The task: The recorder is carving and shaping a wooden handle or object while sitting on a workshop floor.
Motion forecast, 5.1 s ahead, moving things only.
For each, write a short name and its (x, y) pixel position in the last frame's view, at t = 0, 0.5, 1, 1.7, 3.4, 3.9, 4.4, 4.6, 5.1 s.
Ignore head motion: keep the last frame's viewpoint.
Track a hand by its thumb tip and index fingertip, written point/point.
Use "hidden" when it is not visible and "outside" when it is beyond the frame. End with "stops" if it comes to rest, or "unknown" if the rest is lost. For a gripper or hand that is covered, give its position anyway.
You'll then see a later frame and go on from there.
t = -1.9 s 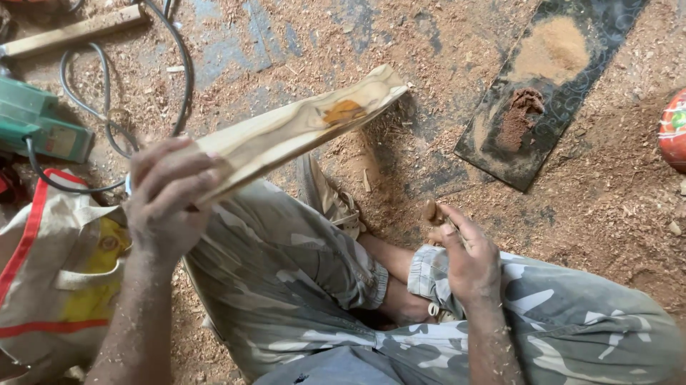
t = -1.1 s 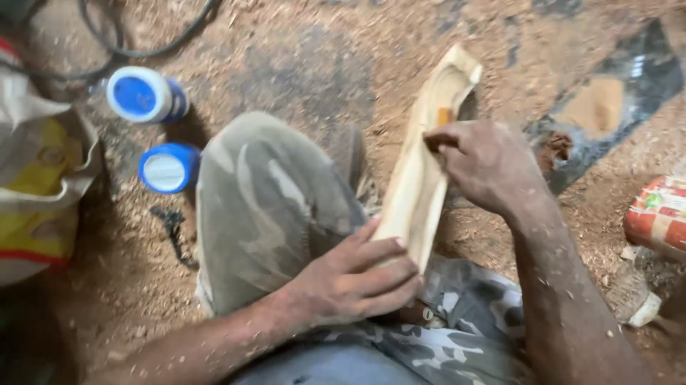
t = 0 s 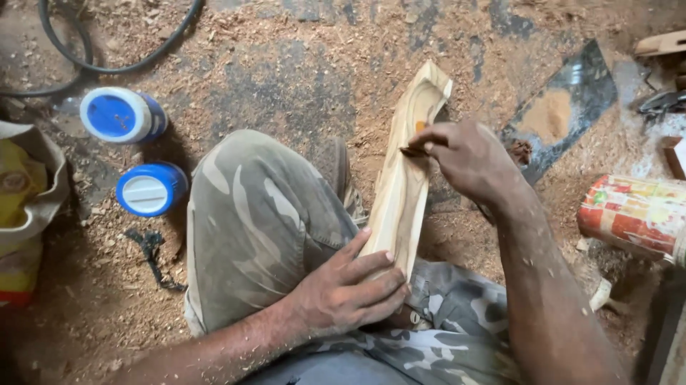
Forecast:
pale curved wood piece with orange patch: (407, 176) (410, 170) (411, 169) outside outside stops
reddish curved wood piece with holes and dark stain: hidden hidden hidden hidden outside outside outside outside (355, 108)
small flat putty scraper: (414, 151) (434, 138) (473, 188) (489, 252) hidden hidden (467, 253) (532, 247) (523, 176)
left hand: (388, 297)/(405, 284) (387, 296)/(402, 284) (387, 272)/(400, 260) outside outside unknown
right hand: (430, 139)/(413, 146) (449, 144)/(428, 147) (482, 196)/(458, 187) (494, 258)/(486, 243) unknown

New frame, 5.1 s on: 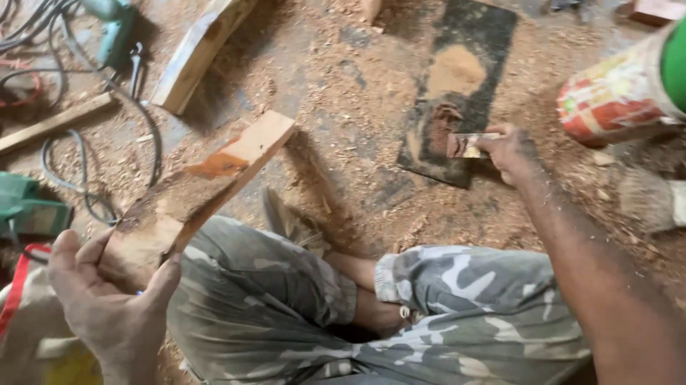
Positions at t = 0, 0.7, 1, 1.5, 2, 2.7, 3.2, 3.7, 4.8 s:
reddish curved wood piece with holes and dark stain: (198, 192) (133, 155) (240, 115) (225, 156) (252, 162) (251, 145) (253, 162) (247, 159) (263, 169)
small wood splinter: hidden hidden hidden hidden hidden hidden (367, 207) hidden (269, 183)
left hand: (173, 262)/(68, 238) (24, 187)/outside (210, 182)/(230, 163) (261, 258)/(276, 205) (205, 271)/(290, 231) (253, 280)/(291, 213) (237, 304)/(294, 223) (272, 258)/(277, 195) (303, 263)/(261, 206)
right hand: (469, 145)/(476, 136) (301, 202)/(284, 174) (326, 258)/(326, 217) (351, 235)/(360, 239) (343, 208)/(349, 204) (362, 210)/(361, 193) (367, 211)/(365, 198) (369, 212)/(372, 198) (272, 180)/(284, 170)

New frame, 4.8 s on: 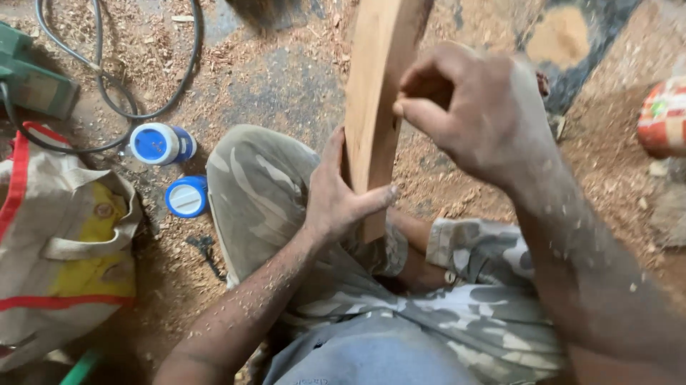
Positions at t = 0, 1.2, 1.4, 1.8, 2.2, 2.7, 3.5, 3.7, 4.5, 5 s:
reddish curved wood piece with holes and dark stain: (377, 80) (356, 113) (355, 121) (363, 127) (363, 133) (362, 91) (372, 90) (378, 91) (386, 84) (350, 84)
small wood splinter: (399, 98) (357, 99) hidden hidden hidden hidden hidden hidden hidden (434, 150)
left hand: (392, 194)/(347, 124) (363, 183)/(381, 131) (359, 183)/(380, 133) (358, 187)/(383, 138) (357, 196)/(389, 156) (367, 197)/(382, 139) (369, 204)/(380, 153) (372, 205)/(378, 144) (391, 207)/(363, 131) (367, 183)/(372, 128)
right hand: (410, 95)/(417, 87) (373, 102)/(358, 85) (371, 111)/(360, 95) (374, 113)/(363, 99) (380, 128)/(360, 113) (378, 163)/(380, 153) (377, 161)/(387, 157) (383, 158)/(391, 159) (435, 133)/(437, 132) (431, 160)/(431, 136)

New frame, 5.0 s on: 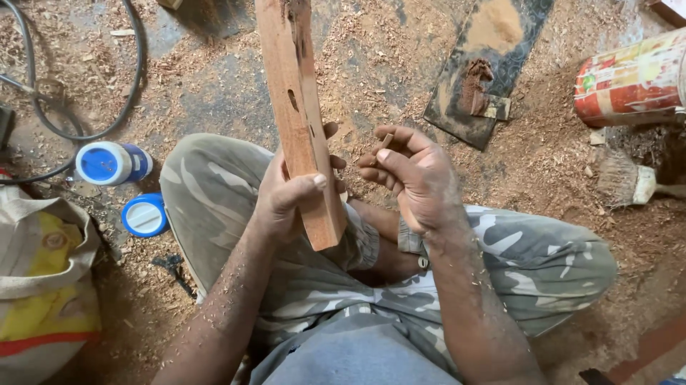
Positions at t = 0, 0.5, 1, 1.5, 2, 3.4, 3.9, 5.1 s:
reddish curved wood piece with holes and dark stain: (293, 86) (304, 84) (314, 83) (317, 80) (320, 81) (288, 107) (307, 107) (342, 101)
small wood splinter: (386, 142) (383, 148) (390, 148) (397, 149) hidden (380, 159) (381, 163) (347, 142)
left hand: (320, 179)/(323, 128) (329, 181)/(326, 129) (334, 188)/(330, 133) (334, 190)/(332, 133) (337, 193)/(331, 133) (309, 198)/(327, 138) (306, 224)/(345, 152) (349, 217)/(319, 144)
right hand: (383, 152)/(381, 130) (387, 152)/(379, 137) (391, 146)/(387, 134) (402, 149)/(394, 135) (393, 160)/(396, 136) (389, 162)/(388, 157) (395, 170)/(396, 158) (363, 115)/(356, 127)

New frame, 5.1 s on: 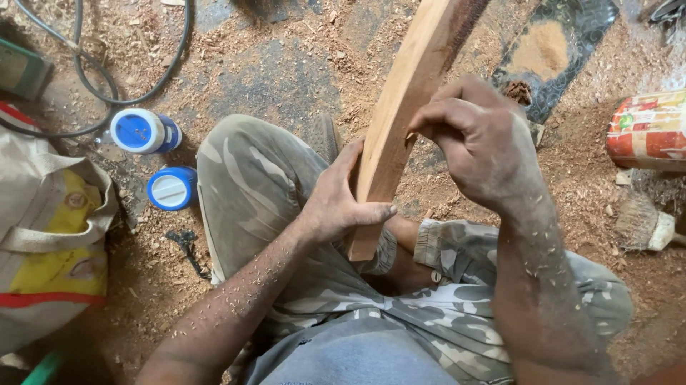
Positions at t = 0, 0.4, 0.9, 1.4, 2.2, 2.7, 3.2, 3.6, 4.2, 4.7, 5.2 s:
reddish curved wood piece with holes and dark stain: (405, 96) (403, 90) (376, 91) (383, 91) (388, 88) (384, 80) (377, 92) (381, 97) (379, 91) (378, 92) (376, 98)
small wood splinter: (409, 139) (407, 152) (405, 165) (397, 147) (414, 124) (395, 125) (386, 129) (390, 120) hidden hidden hidden
left hand: (394, 214)/(369, 136) (395, 207)/(376, 137) (382, 194)/(384, 135) (386, 198)/(378, 132) (390, 201)/(360, 129) (387, 198)/(349, 130) (384, 200)/(362, 135) (388, 201)/(360, 131) (388, 196)/(357, 132) (386, 197)/(353, 131) (377, 197)/(373, 145)
right hand: (432, 114)/(422, 125) (413, 124)/(405, 126) (419, 159)/(414, 152) (402, 153)/(423, 133) (432, 122)/(435, 112) (405, 120)/(411, 116) (393, 128)/(390, 120) (399, 122)/(400, 121) (393, 118)/(399, 115) (393, 127)/(396, 124) (390, 126)/(386, 114)

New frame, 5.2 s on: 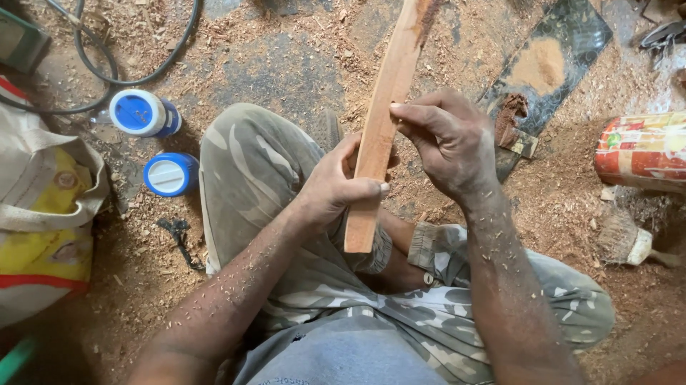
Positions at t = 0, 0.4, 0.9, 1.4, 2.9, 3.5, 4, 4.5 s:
reddish curved wood piece with holes and dark stain: (390, 91) (391, 96) (395, 110) (360, 86) (381, 79) (369, 70) (385, 88) (368, 93)
left hand: (384, 188)/(381, 139) (362, 184)/(392, 154) (334, 174)/(407, 153) (381, 171)/(386, 130) (403, 184)/(369, 130) (402, 177)/(379, 138) (375, 161)/(401, 137) (368, 145)/(393, 133)
right hand: (403, 120)/(399, 107) (384, 123)/(378, 110) (436, 125)/(436, 109) (401, 207)/(365, 194) (377, 144)/(394, 118) (437, 119)/(434, 115) (442, 114)/(436, 112) (445, 118)/(445, 113)

